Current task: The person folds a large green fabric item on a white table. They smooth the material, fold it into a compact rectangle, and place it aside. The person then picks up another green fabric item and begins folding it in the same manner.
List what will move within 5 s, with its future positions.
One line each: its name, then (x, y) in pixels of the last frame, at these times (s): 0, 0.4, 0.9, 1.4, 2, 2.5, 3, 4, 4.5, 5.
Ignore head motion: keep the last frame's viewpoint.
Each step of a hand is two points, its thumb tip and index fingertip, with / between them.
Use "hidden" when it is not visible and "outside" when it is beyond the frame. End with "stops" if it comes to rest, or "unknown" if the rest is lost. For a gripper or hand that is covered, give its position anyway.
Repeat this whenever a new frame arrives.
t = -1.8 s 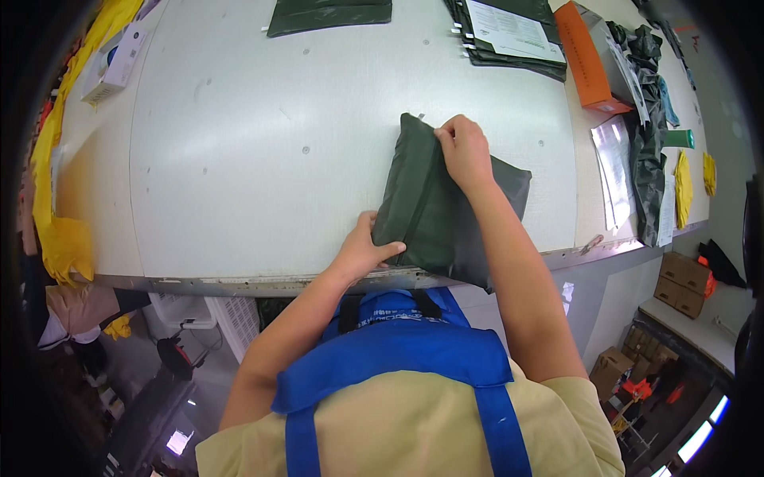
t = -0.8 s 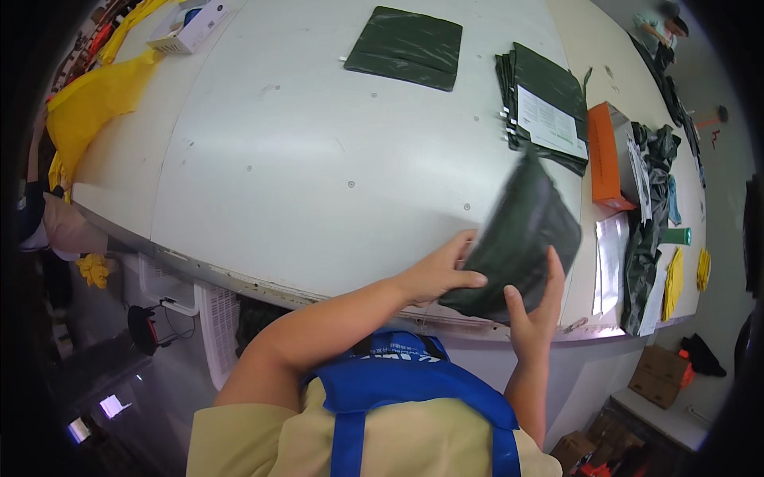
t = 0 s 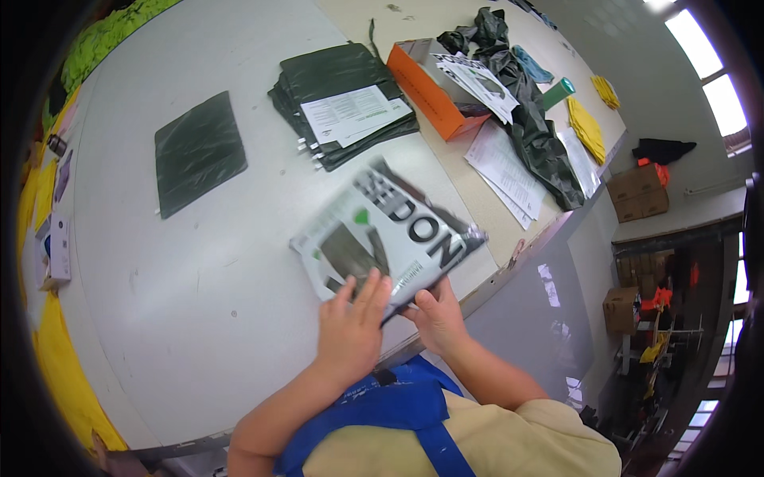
green packaged raincoat pouch: (388, 238) (545, 236) (579, 171) stops
dark green hooded rain jacket: hidden hidden hidden (300, 433) (300, 433) (294, 435) outside outside (193, 282) (88, 262)
left hand: (379, 328)/(390, 286) (390, 316)/(383, 285) (373, 315)/(364, 291) (377, 302)/(364, 284) (304, 431)/(289, 434) (300, 406)/(299, 407) outside (144, 446)/(113, 422) (181, 358)/(167, 350) unknown
right hand: (415, 289)/(419, 261) (588, 256)/(578, 243) (613, 179)/(613, 191) (483, 201)/(476, 186) (238, 382)/(218, 379) (233, 385)/(214, 371) (270, 443)/(270, 433) (299, 181)/(256, 130) (325, 200)/(327, 183) (406, 48)/(389, 55)

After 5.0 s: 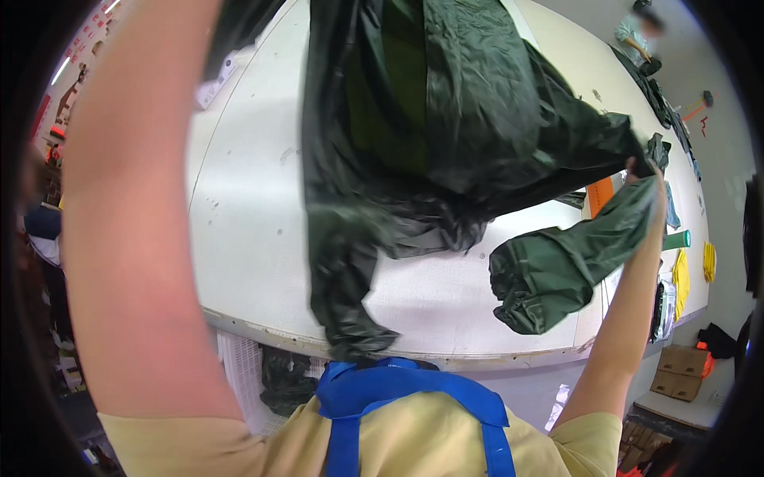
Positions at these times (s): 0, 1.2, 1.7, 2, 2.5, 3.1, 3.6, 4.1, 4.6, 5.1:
dark green hooded rain jacket: (436, 131) (411, 180) (419, 212) (414, 212) (391, 203) (400, 222) (410, 215) (411, 230) (416, 218) (418, 227)
left hand: outside (346, 299)/(335, 287) (405, 361)/(408, 338) (374, 356)/(381, 342) (370, 294)/(388, 279) (359, 301)/(381, 285) (375, 372)/(366, 348) (348, 329)/(336, 331) (332, 318)/(321, 317) (410, 329)/(417, 303)
right hand: (650, 164)/(636, 159) (494, 277)/(490, 273) (425, 362)/(417, 340) (419, 279)/(419, 259) (425, 237)/(418, 216) (436, 346)/(445, 323) (495, 348)/(488, 340) (502, 327)/(513, 315) (412, 398)/(412, 382) (464, 304)/(473, 293)

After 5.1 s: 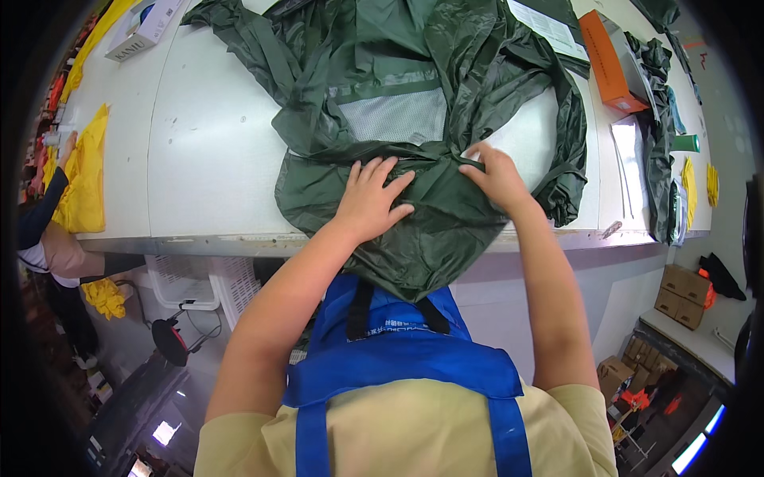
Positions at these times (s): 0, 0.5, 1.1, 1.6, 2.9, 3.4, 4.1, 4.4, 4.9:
dark green hooded rain jacket: (394, 74) (390, 82) (398, 76) (401, 48) (393, 61) (385, 56) stops
left hand: (405, 207)/(408, 172) (404, 214)/(417, 186) (397, 250)/(401, 217) (414, 229)/(422, 204) (411, 235)/(411, 212) (406, 241)/(411, 227) (399, 211)/(397, 207) (396, 209)/(397, 201) (395, 205)/(398, 195)
right hand: (467, 169)/(475, 154) (407, 265)/(400, 234) (394, 264)/(398, 230) (493, 223)/(502, 210) (423, 207)/(438, 204) (422, 207)/(424, 203) (434, 149)/(420, 138) (436, 168)/(425, 163) (447, 131)/(446, 121)

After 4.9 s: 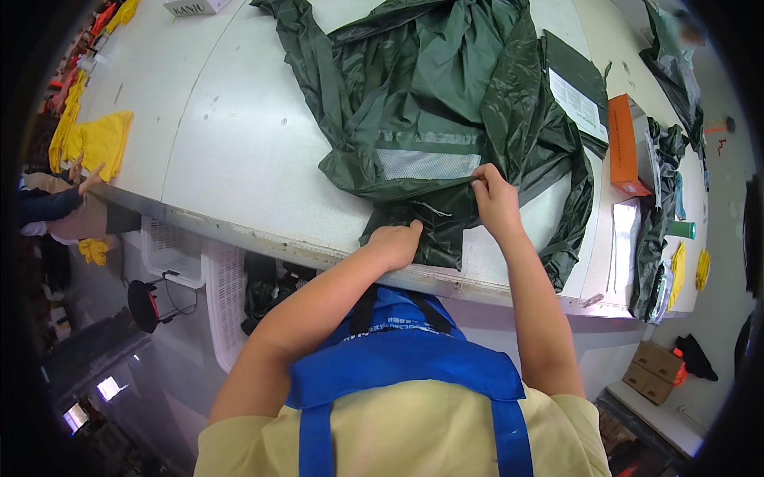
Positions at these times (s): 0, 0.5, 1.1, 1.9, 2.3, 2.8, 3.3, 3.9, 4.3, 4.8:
dark green hooded rain jacket: (436, 105) (435, 106) (444, 105) (446, 102) (440, 89) (441, 89) (438, 96) (445, 106) stops
left hand: (404, 244)/(409, 235) (412, 239)/(411, 230) (417, 225)/(414, 212) (416, 213)/(415, 192) (404, 223)/(412, 203) (404, 213)/(401, 207) (447, 218)/(452, 206) (464, 231)/(462, 221) (473, 227)/(465, 226) (469, 222)/(463, 222)
right hand: (469, 189)/(470, 180) (427, 256)/(426, 241) (437, 240)/(446, 228) (461, 225)/(461, 200) (467, 227)/(470, 214) (472, 219)/(471, 216) (461, 210)/(465, 204) (490, 229)/(490, 220) (486, 233)/(489, 227) (481, 229)/(489, 225)

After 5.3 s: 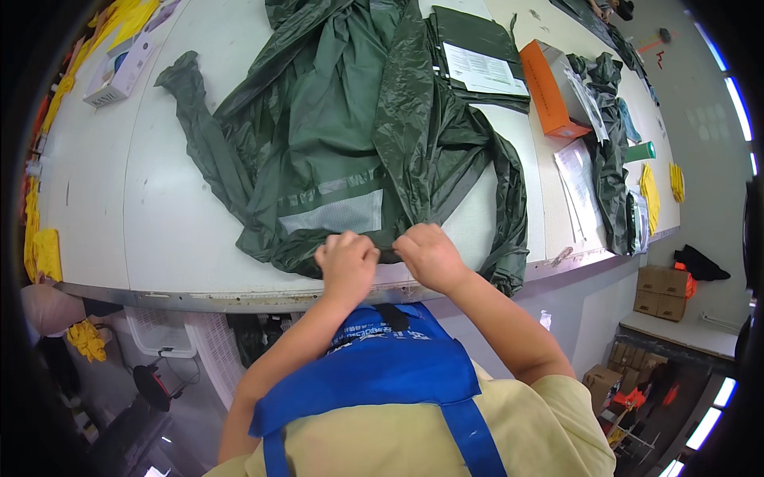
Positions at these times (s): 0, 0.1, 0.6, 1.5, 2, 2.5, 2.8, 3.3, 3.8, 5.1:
dark green hooded rain jacket: (340, 131) (343, 129) (343, 129) (332, 148) (328, 127) (306, 135) (320, 134) (266, 153) (239, 149) (205, 186)
small pink thread snips: (562, 255) (562, 255) (562, 255) (496, 214) (387, 158) (307, 190) (276, 204) (269, 221) hidden (261, 198)
left hand: (376, 252)/(370, 255) (368, 255)/(361, 258) (283, 280)/(279, 282) (328, 277)/(320, 251) (221, 181)/(205, 165) (292, 302)/(297, 295) (294, 292)/(299, 291) (206, 251)/(213, 254) (189, 270)/(192, 255) (194, 291)/(198, 291)
right hand: (404, 253)/(403, 250) (406, 255)/(406, 252) (488, 231)/(483, 216) (583, 206)/(585, 202) (373, 190)/(375, 164) (230, 178)/(251, 186) (253, 221)/(276, 198) (234, 250)/(232, 222) (265, 230)/(274, 228) (207, 253)/(207, 253)

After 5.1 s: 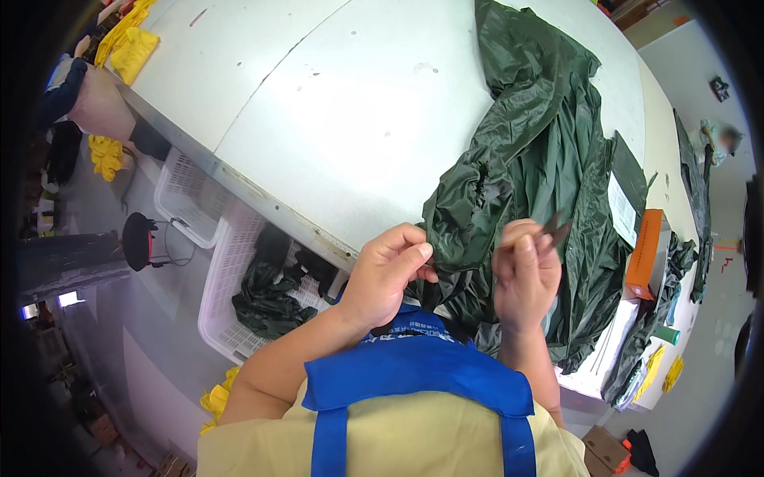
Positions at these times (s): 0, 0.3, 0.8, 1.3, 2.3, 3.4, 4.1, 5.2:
small pink thread snips: (549, 233) (505, 220) (559, 256) (492, 281) (498, 283) (509, 269) (494, 277) (501, 262)
left hand: (424, 247)/(432, 251) (422, 247)/(423, 246) (409, 240)/(417, 255) (432, 245)/(438, 249) (428, 245)/(449, 233) (431, 243)/(445, 238) (409, 224)/(425, 216) (429, 253)/(423, 212)
right hand: (508, 241)/(503, 239) (493, 237)/(496, 210) (532, 248)/(534, 239) (465, 283)/(474, 247) (482, 290)/(503, 260) (484, 283)/(507, 257) (476, 285)/(499, 250) (475, 262)/(479, 246)

